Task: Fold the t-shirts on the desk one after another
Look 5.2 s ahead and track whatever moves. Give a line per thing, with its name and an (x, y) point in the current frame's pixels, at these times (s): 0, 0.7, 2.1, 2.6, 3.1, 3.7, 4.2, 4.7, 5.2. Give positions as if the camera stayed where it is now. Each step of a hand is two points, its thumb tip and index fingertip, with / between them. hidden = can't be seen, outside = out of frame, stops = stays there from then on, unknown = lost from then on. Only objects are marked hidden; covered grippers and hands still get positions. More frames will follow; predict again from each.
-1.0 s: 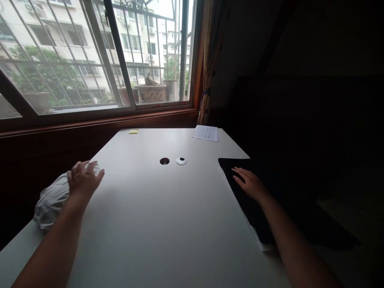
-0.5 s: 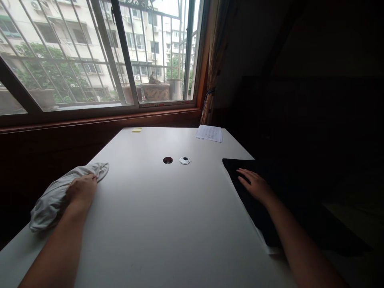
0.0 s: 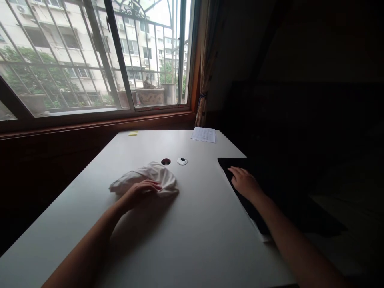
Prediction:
white t-shirt: (146, 178) (169, 196) (179, 189) (151, 197) (156, 201) (160, 203) (159, 192) (159, 210) (164, 213)
left hand: (153, 194)/(156, 194) (152, 188)/(153, 174) (126, 168)/(123, 167) (85, 168)/(83, 165) (135, 180)/(137, 175) (142, 180)/(141, 181) (104, 167)/(103, 166) (124, 193)/(132, 189) (151, 192)/(154, 185)
right hand: (232, 176)/(226, 169) (188, 206)/(179, 206) (229, 174)/(225, 171) (217, 177)/(217, 188) (189, 207)/(186, 200) (191, 198)/(186, 193) (225, 186)/(227, 185) (208, 197)/(196, 213) (196, 209)/(196, 203)

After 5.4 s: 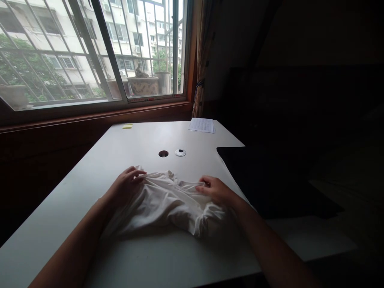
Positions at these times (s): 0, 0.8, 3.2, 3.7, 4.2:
white t-shirt: (163, 203) (165, 206) (157, 203) (155, 207) (148, 173)
left hand: (144, 178)/(146, 175) (144, 188)/(141, 188) (130, 183)/(128, 186) unknown
right hand: (197, 188)/(200, 188) (201, 192)/(196, 176) unknown

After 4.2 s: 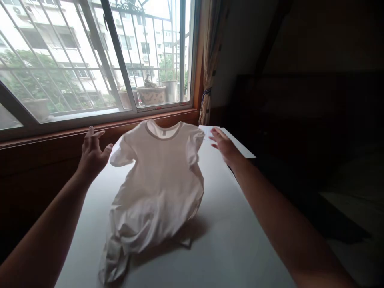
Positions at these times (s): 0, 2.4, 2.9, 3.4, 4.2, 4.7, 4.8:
white t-shirt: (159, 188) (171, 237) (176, 241) (165, 234) (158, 236) (161, 228) (162, 227)
right hand: (212, 131)/(209, 130) (270, 250)/(270, 256) (244, 246)/(245, 254) (185, 210)/(181, 200) (172, 206)/(174, 204) (231, 188)/(230, 190) (229, 186)/(227, 187)

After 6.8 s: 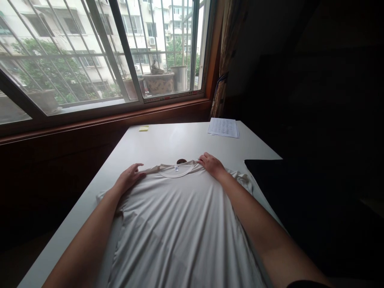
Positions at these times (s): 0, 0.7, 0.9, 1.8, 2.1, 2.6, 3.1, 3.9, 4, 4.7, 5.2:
white t-shirt: (182, 224) (182, 224) (181, 224) (179, 230) (177, 235) (176, 230) (174, 227) (172, 226) (172, 226) (168, 223) (167, 223)
left hand: (144, 173)/(143, 166) (128, 175)/(130, 170) (145, 174)/(149, 170) (158, 181)/(157, 169) (155, 186)/(153, 173) unknown
right hand: (198, 161)/(200, 161) (201, 161)/(203, 161) (202, 160)/(202, 161) (194, 178)/(190, 169) (190, 183)/(186, 171) (189, 175)/(186, 164) (234, 169)/(237, 174) (232, 196)/(235, 195) (232, 195)/(236, 194) (235, 187)/(235, 181) (240, 178)/(241, 181)

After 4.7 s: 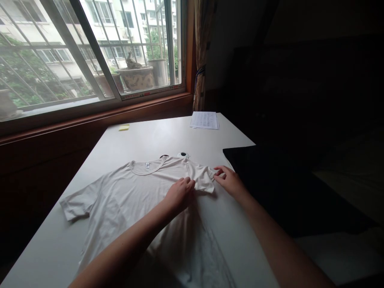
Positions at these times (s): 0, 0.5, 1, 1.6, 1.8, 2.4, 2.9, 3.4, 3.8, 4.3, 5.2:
white t-shirt: (151, 220) (150, 221) (151, 219) (152, 219) (152, 219) (154, 220) (154, 220) (154, 221) (156, 222) (158, 224) (154, 228)
left hand: (190, 192)/(194, 191) (189, 193)/(192, 194) (191, 174)/(191, 175) (190, 169)/(189, 159) (190, 169)/(189, 159) (191, 169)/(190, 158) (191, 169)/(190, 158) (194, 176)/(197, 169) (196, 178)/(199, 167) (182, 175)/(185, 164) (119, 184)/(120, 174)
right hand: (215, 176)/(214, 170) (218, 167)/(219, 169) (214, 169)/(218, 162) (206, 180)/(204, 181) (212, 185)/(214, 186) (211, 185)/(215, 184) (216, 180)/(219, 180) (222, 177)/(218, 171) (209, 186)/(211, 187) (210, 198)/(212, 198) (190, 170)/(189, 161)

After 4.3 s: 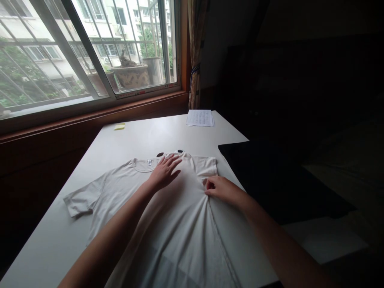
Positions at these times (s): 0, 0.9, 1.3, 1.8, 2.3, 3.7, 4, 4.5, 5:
left hand: (180, 171)/(183, 160) (118, 182)/(118, 172) (121, 171)/(122, 169) (138, 171)/(143, 168) (138, 170)/(140, 168) (139, 167)/(138, 169) (139, 168)/(142, 166) (139, 168)/(143, 165) (140, 164)/(145, 155)
right hand: (207, 192)/(208, 191) (187, 167)/(186, 158) (190, 161)/(190, 159) (164, 169)/(156, 168) (166, 166)/(163, 163) (173, 158)/(169, 156) (174, 157)/(170, 156) (174, 157)/(169, 157) (176, 155)/(171, 147)

